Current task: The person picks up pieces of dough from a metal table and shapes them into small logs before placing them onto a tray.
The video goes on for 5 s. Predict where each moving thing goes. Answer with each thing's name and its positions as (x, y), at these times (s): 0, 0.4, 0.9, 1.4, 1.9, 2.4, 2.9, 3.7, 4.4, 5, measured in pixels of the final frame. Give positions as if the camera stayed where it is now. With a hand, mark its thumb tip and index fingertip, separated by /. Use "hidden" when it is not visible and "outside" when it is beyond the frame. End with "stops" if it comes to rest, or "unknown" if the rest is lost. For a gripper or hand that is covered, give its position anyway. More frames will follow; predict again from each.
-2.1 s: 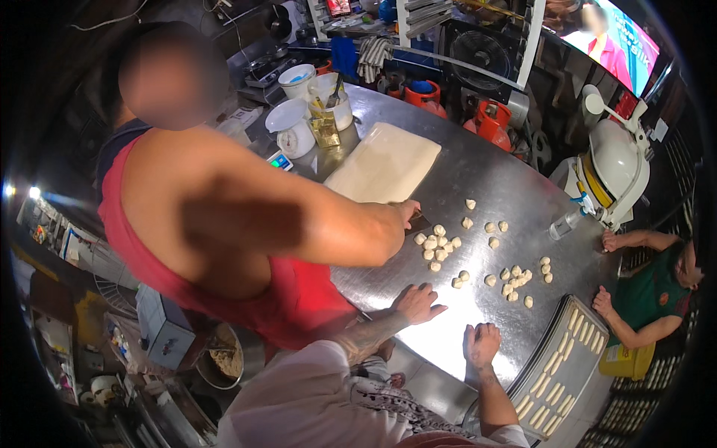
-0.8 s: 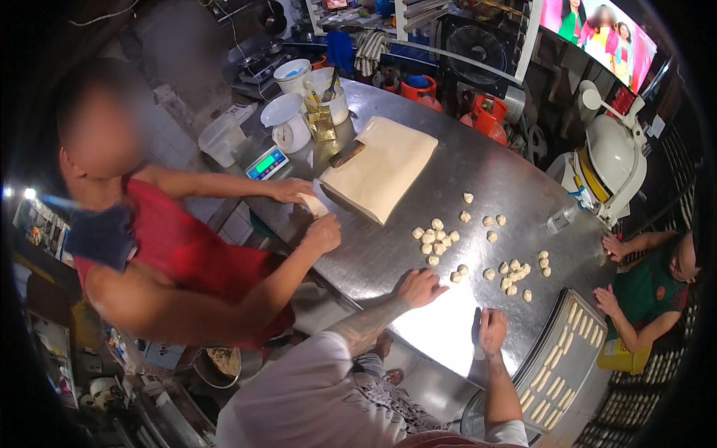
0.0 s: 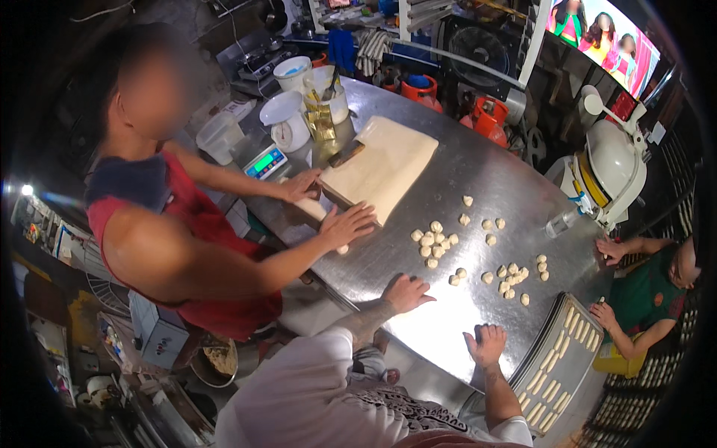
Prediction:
small dough piece: hidden hidden hidden hidden hidden hidden (411, 311) (568, 364) (565, 369) (565, 369)
small dough piece: hidden hidden hidden hidden hidden hidden (477, 348) (568, 368) stops
left hand: (430, 301)/(421, 292) (431, 303)/(419, 295) (431, 309)/(422, 298) (411, 326)/(422, 299) (437, 304)/(435, 277) (443, 295)/(446, 275) (399, 318)/(403, 297) (560, 365)/(554, 356) (482, 321)/(495, 326) (452, 247)/(453, 237)
right hand: (467, 338)/(479, 334) (464, 337)/(478, 334) (467, 337)/(479, 337) (452, 373)/(479, 354) (462, 333)/(488, 320) (474, 321)/(492, 311) (466, 358)/(487, 343) (563, 370)/(564, 370) (480, 349)/(487, 330) (466, 231)/(467, 222)

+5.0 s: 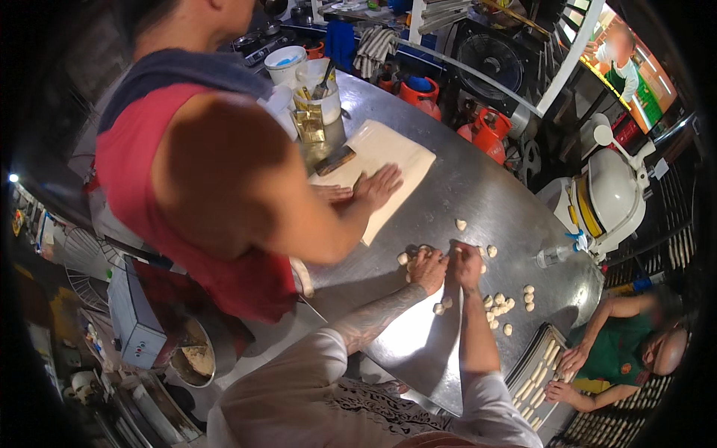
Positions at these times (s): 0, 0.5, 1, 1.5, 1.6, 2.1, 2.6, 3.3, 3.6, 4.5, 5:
left hand: (444, 270)/(446, 259) (436, 302)/(436, 293) (420, 326)/(415, 314) (423, 323)/(414, 312) (422, 324)/(413, 312) (429, 313)/(418, 307) (421, 319)/(413, 310) (412, 318)/(399, 311) (411, 323)/(401, 316) (393, 328)/(394, 312) (395, 342)/(404, 319)
right hand: (460, 255)/(462, 245) (467, 374)/(473, 367) (456, 357)/(463, 357) (459, 355)/(463, 359) (460, 351)/(464, 357) (463, 346)/(465, 352) (462, 355)/(472, 349) (448, 364)/(461, 361) (447, 361)/(462, 355) (441, 374)/(466, 360) (430, 380)/(459, 368)

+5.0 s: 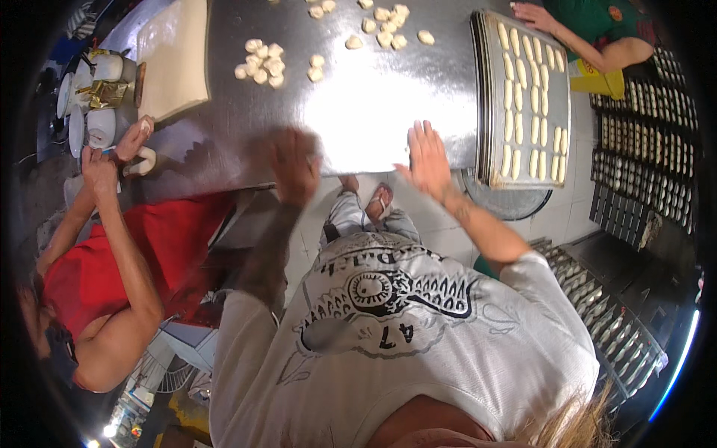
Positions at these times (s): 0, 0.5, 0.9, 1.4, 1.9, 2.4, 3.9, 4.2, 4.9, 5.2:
small dough piece: hidden hidden (298, 142) (296, 143) (556, 116) hidden hidden hidden (558, 114) (558, 114)
small dough piece: hidden hidden (414, 128) (415, 120) (552, 113) hidden hidden hidden (566, 116) (566, 116)
small dough piece: hidden hidden hidden hidden hidden hidden (402, 101) (432, 119) hidden hidden
left hand: (319, 145)/(300, 118) (323, 121)/(302, 99) (286, 141)/(262, 129) (302, 142)/(295, 134) (553, 113)/(540, 103) (514, 109)/(510, 109) (322, 43)/(315, 38) (309, 133)/(295, 128) (323, 128)/(308, 124) (322, 115)/(306, 114)
right hand: (393, 150)/(412, 115) (386, 131)/(406, 100) (442, 122)/(456, 105) (417, 127)/(413, 116) (556, 112)/(555, 111) (561, 120)/(558, 117) (404, 107)/(406, 96) (428, 125)/(435, 115) (390, 115)/(401, 110) (389, 103)/(400, 105)

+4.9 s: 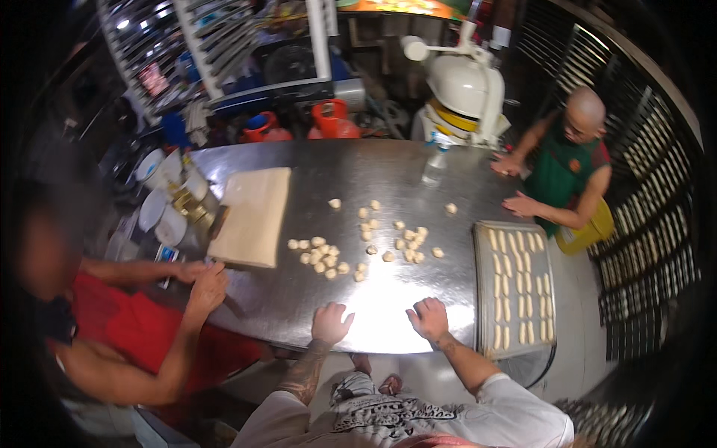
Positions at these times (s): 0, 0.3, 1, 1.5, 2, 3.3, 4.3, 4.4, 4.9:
left hand: (357, 317)/(345, 312) (358, 307)/(346, 304) (348, 291)/(339, 296) (340, 299)/(334, 299) (328, 323)/(325, 317) (336, 318)/(329, 309) (350, 326)/(336, 307) (349, 304)/(336, 288) (327, 337)/(311, 323)
right hand: (409, 314)/(418, 310) (410, 304)/(418, 306) (412, 291)/(420, 299) (415, 299)/(423, 292) (424, 329)/(435, 316) (419, 323)/(433, 300) (405, 343)/(424, 319) (407, 317)/(426, 294) (442, 334)/(456, 317)

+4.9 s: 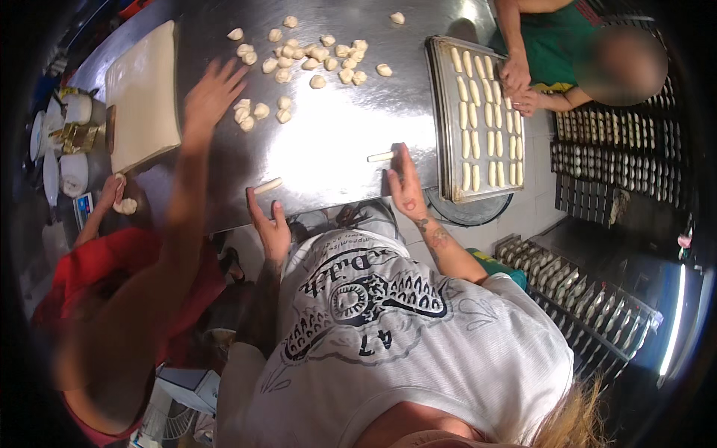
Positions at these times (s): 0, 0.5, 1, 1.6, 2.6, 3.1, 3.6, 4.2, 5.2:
small dough piece: (267, 186) (264, 187) (420, 194) (449, 190) (461, 175) (470, 177) stops
small dough piece: (381, 157) (370, 156) (468, 208) (469, 202) (469, 175) (480, 176) stops
small dough piece: hidden hidden hidden hidden hidden (285, 116) (264, 114) hidden hidden
small dough piece: hidden hidden hidden hidden hidden (303, 103) (346, 125) (386, 148) hidden
left hand: (266, 202)/(244, 192) (259, 196)/(254, 180) (406, 197)/(399, 187) (441, 196)/(432, 188) (458, 180)/(441, 171) (355, 144)/(369, 137) (294, 135)/(285, 128) (275, 169)/(259, 166) (289, 152)/(281, 152)
right hand: (398, 168)/(411, 145) (378, 162)/(376, 150) (471, 220)/(467, 207) (472, 213)/(470, 202) (475, 179)/(479, 172) (388, 160)/(385, 140) (278, 109)/(275, 99) (385, 152)/(389, 133) (356, 136)/(364, 135)

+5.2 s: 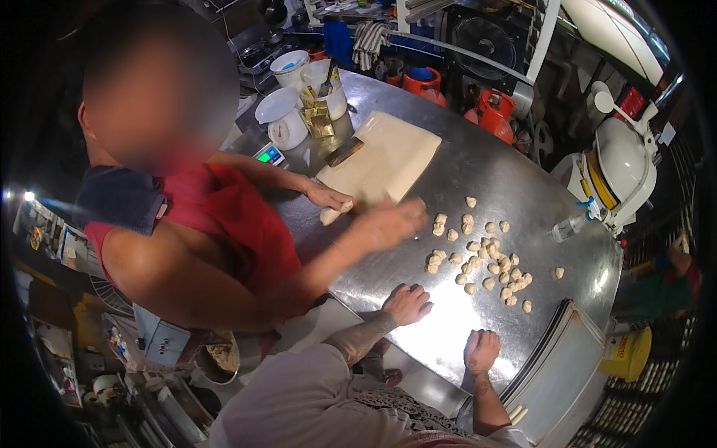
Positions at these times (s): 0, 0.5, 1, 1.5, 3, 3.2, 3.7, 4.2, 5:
left hand: (429, 305)/(424, 300) (429, 309)/(425, 305) (429, 310)/(424, 305) (431, 309)/(423, 299) (435, 313)/(430, 311) (434, 315)/(430, 311) (436, 312)/(430, 309) (437, 304)/(429, 297) (445, 299)/(435, 291)

